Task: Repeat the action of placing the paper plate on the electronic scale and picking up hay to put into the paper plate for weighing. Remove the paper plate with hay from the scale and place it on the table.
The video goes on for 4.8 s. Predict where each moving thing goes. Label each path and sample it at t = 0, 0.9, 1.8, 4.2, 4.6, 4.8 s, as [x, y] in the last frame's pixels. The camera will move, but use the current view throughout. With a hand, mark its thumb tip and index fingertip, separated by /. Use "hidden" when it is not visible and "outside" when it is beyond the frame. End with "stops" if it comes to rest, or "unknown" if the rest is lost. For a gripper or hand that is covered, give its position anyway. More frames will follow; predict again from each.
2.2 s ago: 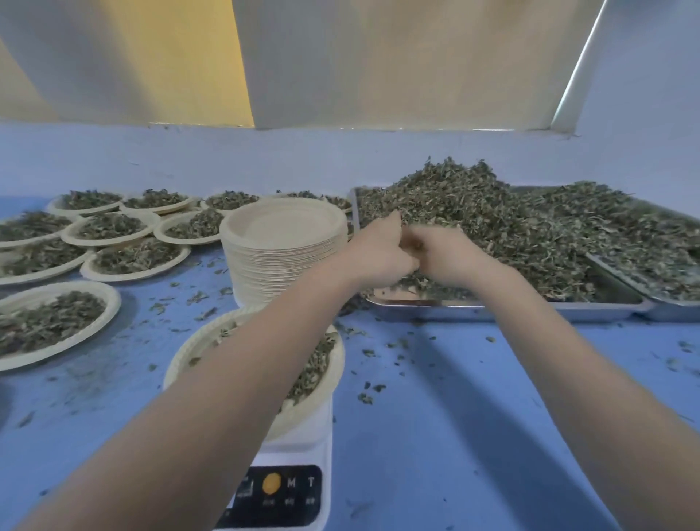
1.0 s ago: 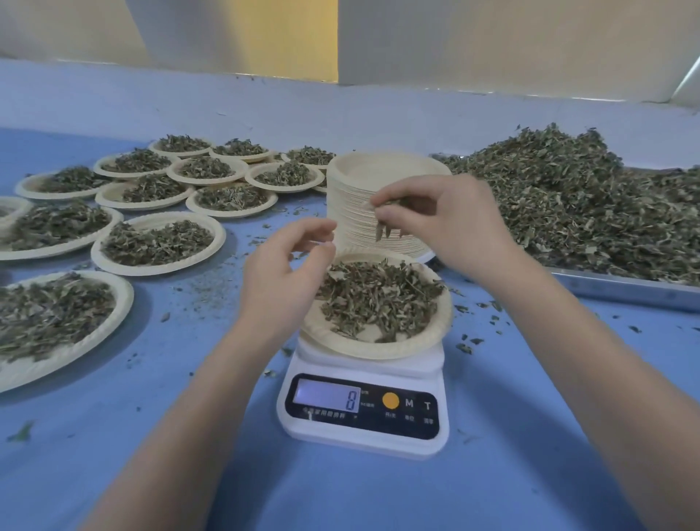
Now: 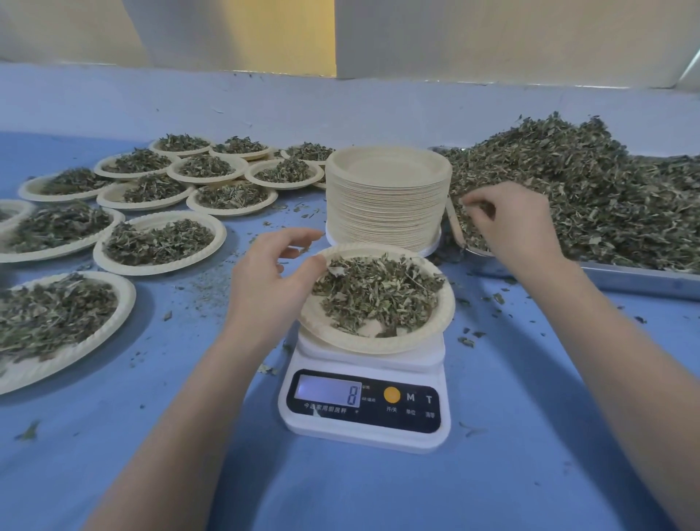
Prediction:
paper plate: [375, 299] [375, 299] [375, 299] [181, 147] stops
right hand: [471, 202]/[462, 201] [377, 262]/[370, 251] [380, 253]/[363, 226] [206, 132]/[216, 133] [182, 108]/[187, 112] [229, 103]/[224, 116]

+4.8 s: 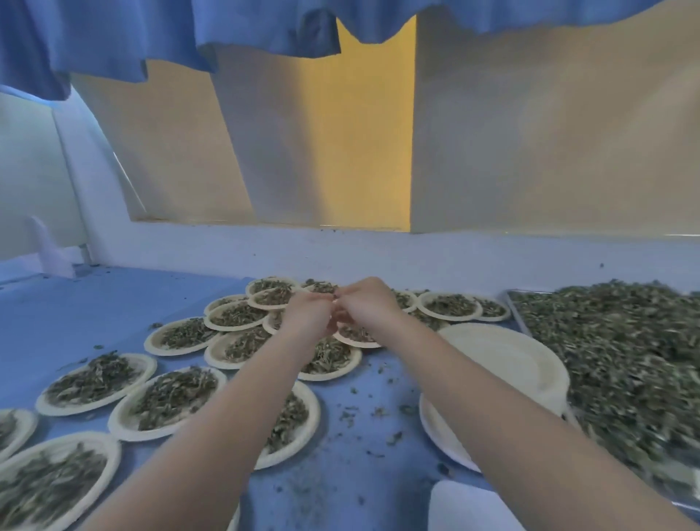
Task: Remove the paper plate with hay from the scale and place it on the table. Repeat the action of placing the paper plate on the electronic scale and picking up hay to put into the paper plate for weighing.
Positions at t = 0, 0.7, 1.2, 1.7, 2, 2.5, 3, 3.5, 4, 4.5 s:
paper plate: [498, 367] [497, 360] [507, 346] [511, 521] outside outside outside outside stops
left hand: [330, 317]/[345, 309] [438, 361]/[446, 361] [438, 349]/[447, 350] [431, 513]/[432, 499] [443, 519]/[405, 464] [434, 521]/[426, 493] outside/[388, 464] outside/[397, 470] outside/[396, 470] [594, 527]/[532, 428]
right hand: [343, 301]/[338, 311] [560, 354]/[563, 363] [576, 336]/[563, 312] [595, 521]/[584, 512] [572, 519]/[568, 504] [602, 510]/[581, 488] [601, 518]/[582, 490] outside/[608, 524] outside/[616, 513] outside/[613, 459]

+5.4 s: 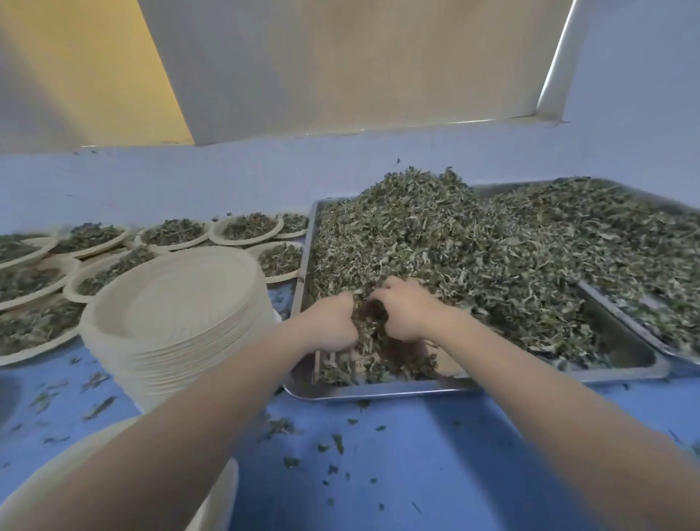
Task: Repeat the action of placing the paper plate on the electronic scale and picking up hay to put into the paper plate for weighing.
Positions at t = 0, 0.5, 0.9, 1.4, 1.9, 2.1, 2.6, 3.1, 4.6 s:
handful of hay: hidden [381, 330] [369, 318] [370, 257] [133, 360] outside outside stops
left hand: [348, 334]/[348, 305] [339, 349]/[363, 304] [357, 350]/[361, 316] [362, 322]/[362, 256] [85, 497]/[133, 415] outside/[67, 401] [37, 494]/[60, 417] [39, 486]/[77, 426] [313, 338]/[327, 324]
right hand: [391, 317]/[371, 298] [408, 344]/[382, 308] [359, 350]/[356, 324] [354, 288]/[358, 244] [85, 444]/[62, 419] outside/[49, 486] [67, 477]/[53, 457] outside/[13, 495] [327, 328]/[316, 324]

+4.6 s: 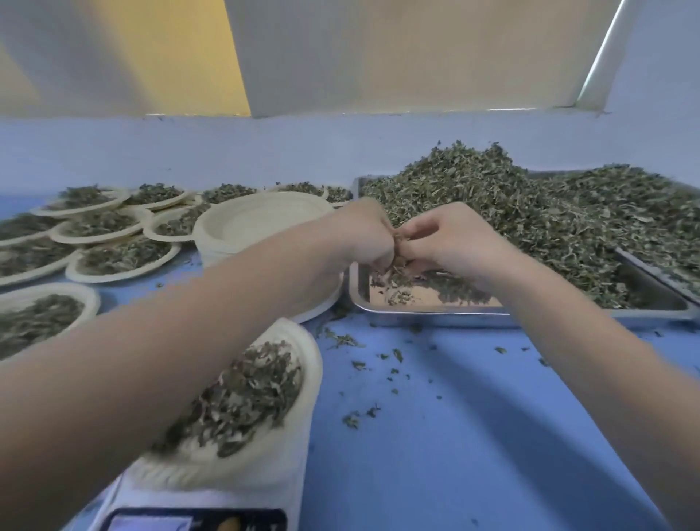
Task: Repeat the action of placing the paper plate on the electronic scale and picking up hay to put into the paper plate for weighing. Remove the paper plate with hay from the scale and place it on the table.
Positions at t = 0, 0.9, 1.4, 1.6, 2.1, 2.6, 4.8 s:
paper plate: [224, 403] [224, 403] [224, 403] [224, 403] [224, 403] [230, 378] [155, 202]
handful of hay: [232, 400] [232, 400] [232, 400] [232, 400] [232, 400] [226, 378] hidden
left hand: [382, 263]/[391, 256] [144, 322]/[193, 310] [128, 331]/[152, 310] [137, 340]/[154, 320] [148, 348]/[157, 328] [152, 340]/[158, 363] [100, 186]/[92, 171]
right hand: [394, 255]/[387, 249] [212, 292]/[217, 308] [215, 301]/[225, 314] [214, 307]/[221, 318] [208, 312]/[214, 320] [295, 330]/[305, 366] [137, 173]/[125, 172]

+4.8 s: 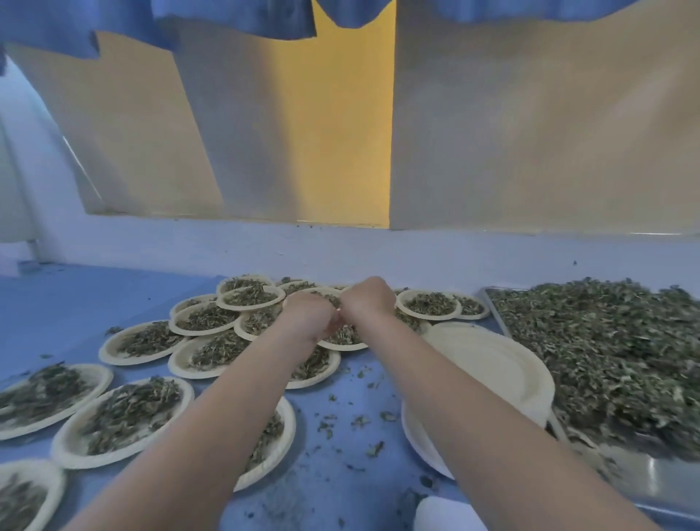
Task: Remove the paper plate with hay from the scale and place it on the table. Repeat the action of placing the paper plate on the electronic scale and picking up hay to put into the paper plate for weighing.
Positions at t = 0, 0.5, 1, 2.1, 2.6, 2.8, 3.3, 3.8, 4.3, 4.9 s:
paper plate: [487, 369] [480, 367] [483, 362] outside outside outside outside stops
handful of hay: hidden hidden hidden hidden hidden hidden hidden hidden [607, 383] [644, 370]
left hand: [333, 317]/[338, 308] [436, 366]/[428, 364] [416, 358]/[429, 361] outside outside/[367, 488] outside/[360, 488] outside/[441, 460] [660, 462]/[661, 382] [600, 412]/[588, 338] [693, 416]/[629, 335]
right hand: [355, 304]/[357, 308] [521, 359]/[536, 370] [541, 357]/[548, 368] outside outside/[584, 484] outside/[595, 478] outside/[601, 504] [672, 453]/[661, 394] [629, 389]/[626, 361] [670, 373]/[672, 353]

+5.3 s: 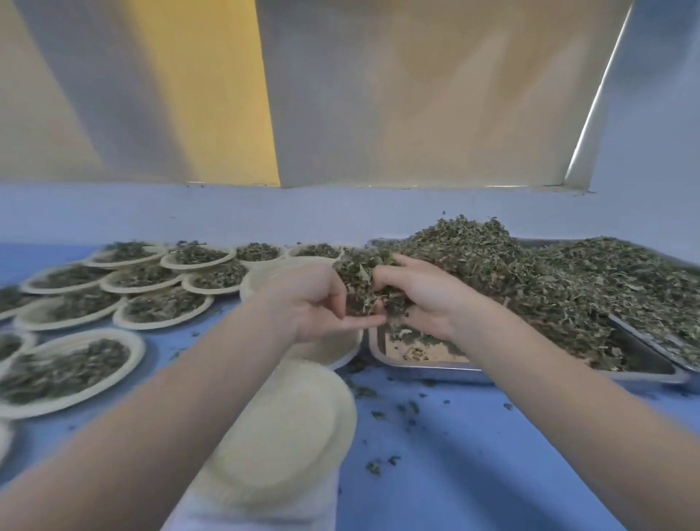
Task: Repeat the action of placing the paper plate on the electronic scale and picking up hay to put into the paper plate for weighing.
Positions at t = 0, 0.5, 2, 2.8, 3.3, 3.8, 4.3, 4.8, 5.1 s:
handful of hay: [363, 279] [276, 418] stops
small bunch of hay: hidden hidden [420, 331] [422, 325] [341, 314] [244, 394] hidden hidden hidden
left hand: [336, 319]/[370, 271] [202, 398]/[240, 351] [412, 323]/[409, 331] [415, 334]/[417, 325] [325, 342]/[340, 326] [238, 362]/[259, 338] [233, 359]/[258, 348] [235, 367]/[257, 361] [236, 371]/[251, 365]
right hand: [364, 290]/[362, 264] [253, 413]/[248, 339] [412, 354]/[427, 312] [423, 331]/[416, 324] [323, 333]/[316, 317] [248, 349]/[243, 344] [254, 355]/[249, 353] [269, 371]/[265, 368] [271, 378]/[267, 373]

